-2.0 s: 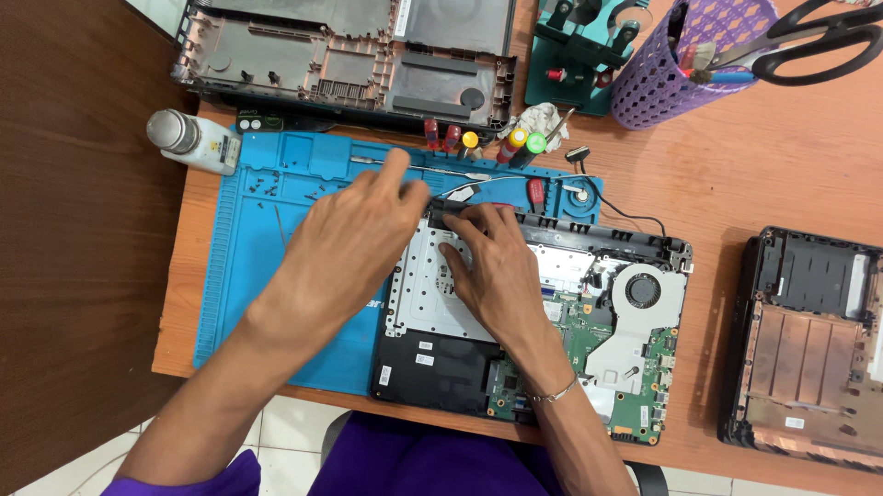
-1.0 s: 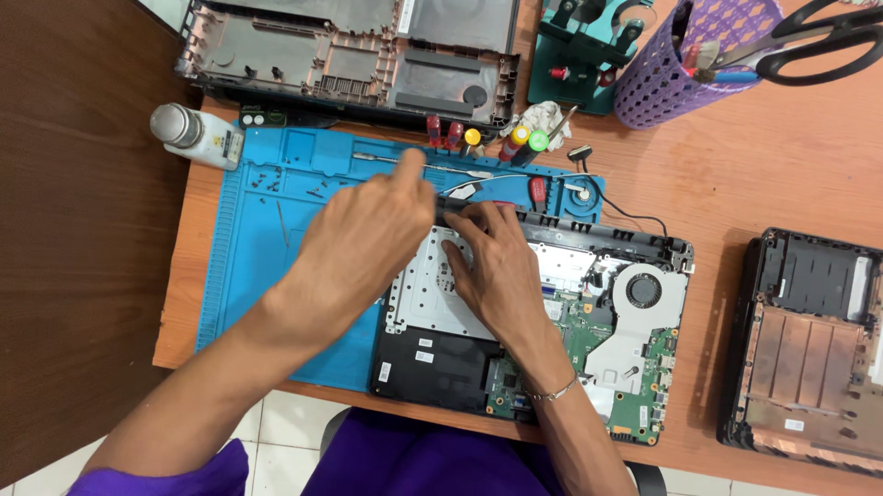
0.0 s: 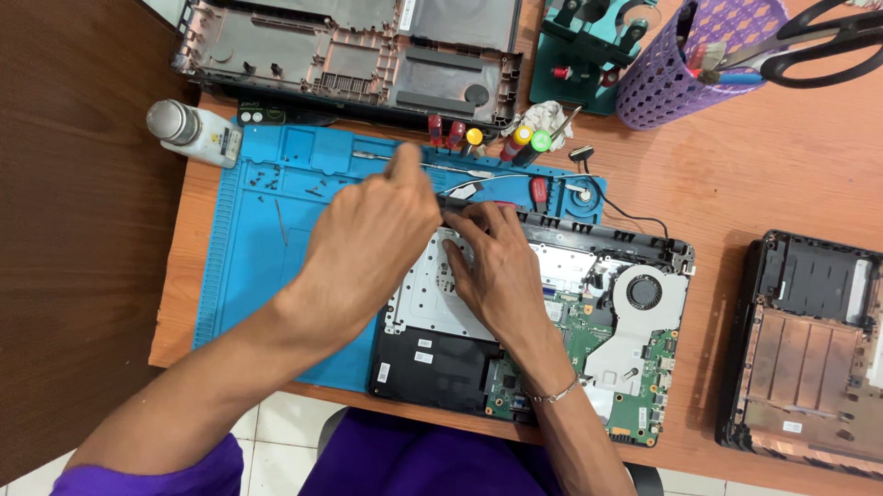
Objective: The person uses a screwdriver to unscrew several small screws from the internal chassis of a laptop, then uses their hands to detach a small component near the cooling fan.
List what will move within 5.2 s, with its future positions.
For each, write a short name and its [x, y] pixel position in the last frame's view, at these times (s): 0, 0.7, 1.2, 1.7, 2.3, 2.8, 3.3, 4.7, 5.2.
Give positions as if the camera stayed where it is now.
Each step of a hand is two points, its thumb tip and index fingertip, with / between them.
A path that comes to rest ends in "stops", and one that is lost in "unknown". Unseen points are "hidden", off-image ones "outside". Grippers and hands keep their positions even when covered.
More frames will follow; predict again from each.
lime-green precision screwdriver: hidden hidden [348, 212] [287, 258] [245, 218] [258, 206] [288, 209] [358, 253] [390, 245]
left hand: [393, 199]/[389, 189] [396, 207]/[409, 193] [344, 219]/[332, 206] [275, 265]/[267, 261] [237, 228]/[232, 223] [252, 214]/[244, 207] [280, 218]/[275, 212] [339, 259]/[337, 253] [380, 255]/[368, 250]
right hand: [449, 247]/[449, 215] [447, 246]/[451, 217] [420, 249]/[423, 212] [356, 266]/[358, 258] [353, 245]/[358, 238] [360, 240]/[358, 221] [376, 230]/[375, 210] [413, 259]/[422, 254] [427, 256]/[434, 249]

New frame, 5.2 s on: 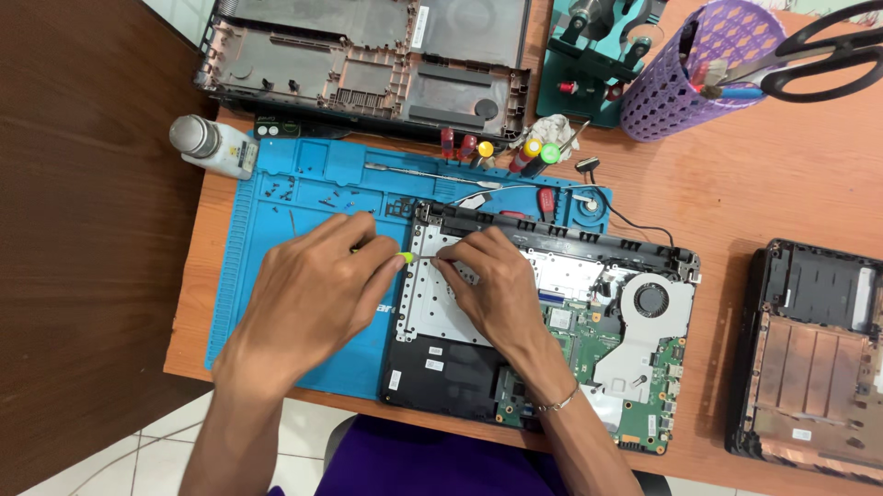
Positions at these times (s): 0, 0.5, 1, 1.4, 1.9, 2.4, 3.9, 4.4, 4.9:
lime-green precision screwdriver: [404, 256] [413, 218] [406, 206] hidden hidden hidden hidden hidden hidden
left hand: [395, 266]/[383, 262] [404, 223]/[385, 225] [398, 218]/[409, 210] [397, 228]/[403, 221] [403, 222]/[403, 217] [405, 222]/[404, 221] [409, 226]/[407, 223] [407, 221]/[404, 220] [412, 214]/[403, 216]
right hand: [438, 266]/[445, 259] [468, 257]/[470, 226] stops

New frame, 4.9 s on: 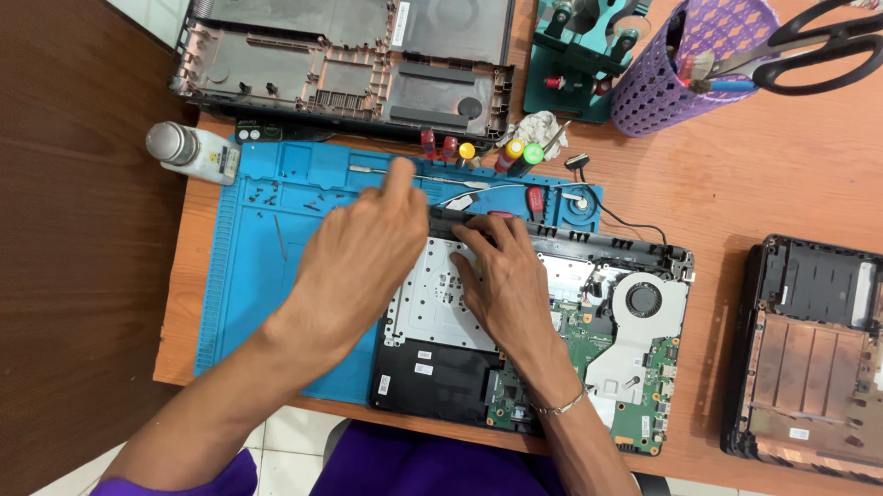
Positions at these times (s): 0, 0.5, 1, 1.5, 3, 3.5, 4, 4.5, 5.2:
lime-green precision screwdriver: hidden hidden hidden hidden [250, 240] [239, 218] [230, 186] [237, 185] [247, 223]
left hand: [398, 218]/[389, 219] [403, 222]/[397, 223] [409, 221]/[403, 221] [410, 226]/[409, 219] [246, 247]/[244, 240] [230, 228]/[230, 219] [221, 195]/[218, 183] [232, 188]/[230, 182] [233, 221]/[234, 219]
right hand: [457, 257]/[458, 227] [457, 259]/[458, 229] [457, 258]/[458, 228] [457, 258]/[459, 229] [404, 258]/[402, 231] [361, 246]/[355, 218] [360, 238]/[352, 211] [358, 239]/[352, 213] [341, 243]/[341, 199]

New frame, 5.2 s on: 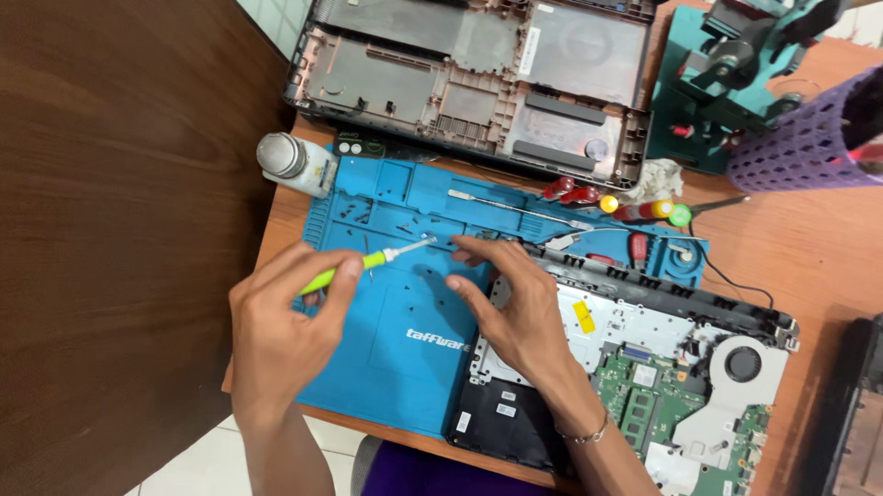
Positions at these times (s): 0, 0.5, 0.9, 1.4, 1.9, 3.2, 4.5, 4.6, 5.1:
lime-green precision screwdriver: [368, 262] [414, 316] [444, 330] [473, 342] [490, 341] [520, 319] hidden hidden hidden
left hand: [357, 259]/[355, 255] [400, 315]/[400, 307] [432, 332]/[431, 321] [460, 343]/[458, 332] [476, 345]/[475, 333] [511, 322]/[497, 313] [526, 292]/[529, 282] [538, 285]/[519, 280] [514, 281]/[507, 281]
right hand: [451, 285]/[456, 240] [479, 307]/[481, 293] [502, 328]/[499, 316] [516, 335]/[518, 326] [523, 335]/[524, 324] [534, 327]/[545, 292] [541, 323]/[553, 290] stops

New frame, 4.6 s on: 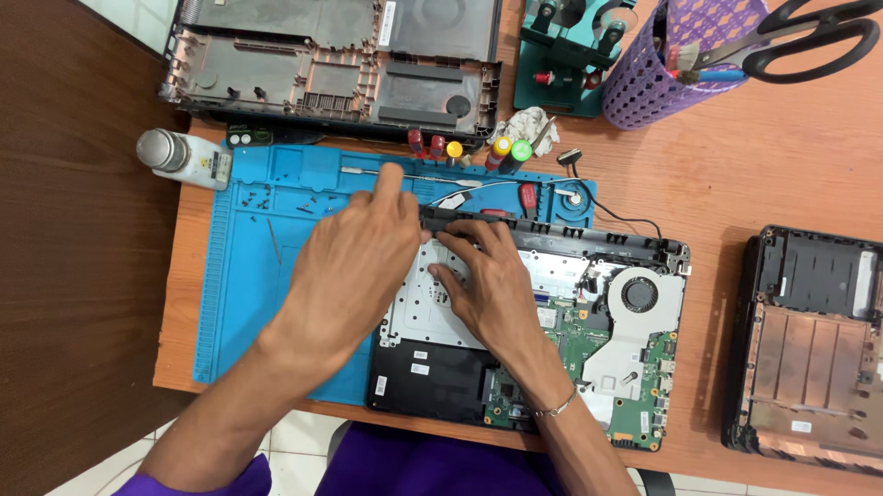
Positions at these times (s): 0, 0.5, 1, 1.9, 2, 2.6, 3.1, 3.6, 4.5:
lime-green precision screwdriver: hidden hidden [301, 259] [198, 200] [199, 192] [216, 180] [203, 188] [246, 250] [349, 287]
left hand: [408, 228]/[389, 226] [379, 225]/[371, 226] [299, 269]/[281, 263] [190, 208]/[185, 203] [191, 197]/[187, 196] [206, 183]/[201, 187] [191, 195]/[188, 194] [227, 250]/[224, 250] [328, 287]/[324, 285]
right hand: [431, 270]/[438, 236] [433, 267]/[440, 234] [367, 273]/[366, 243] [329, 252]/[328, 235] [321, 244]/[317, 217] [312, 227]/[306, 188] [309, 226]/[302, 187] [332, 247]/[330, 232] [405, 287]/[407, 275]

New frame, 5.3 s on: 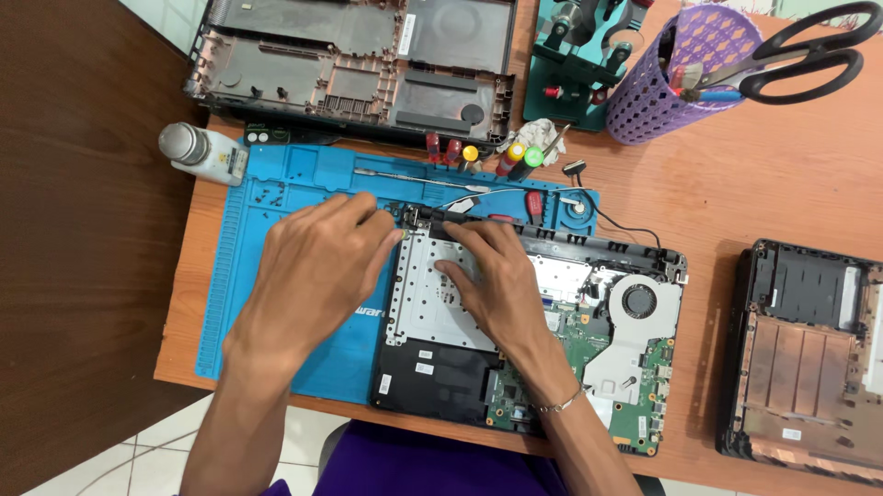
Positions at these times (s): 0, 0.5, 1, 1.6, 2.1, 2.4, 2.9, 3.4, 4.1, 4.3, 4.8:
lime-green precision screwdriver: hidden hidden [408, 210] hidden hidden hidden [346, 250] [286, 266] [282, 248] [279, 248] [291, 260]
left hand: [394, 236]/[376, 240] [399, 220]/[391, 224] [398, 228]/[403, 218] [399, 227]/[397, 222] [401, 229]/[406, 220] [390, 223]/[393, 218] [344, 262]/[323, 259] [285, 274]/[271, 270] [278, 254]/[271, 250] [271, 254]/[265, 252] [277, 267]/[269, 268]
right hand: [438, 266]/[447, 228] [447, 260]/[453, 226] [448, 260]/[454, 226] [447, 261]/[453, 228] [449, 262]/[455, 228] [450, 261]/[458, 226] [392, 268]/[393, 242] [351, 271]/[355, 262] [352, 257]/[349, 246] [349, 257]/[347, 243] [351, 266]/[357, 257]

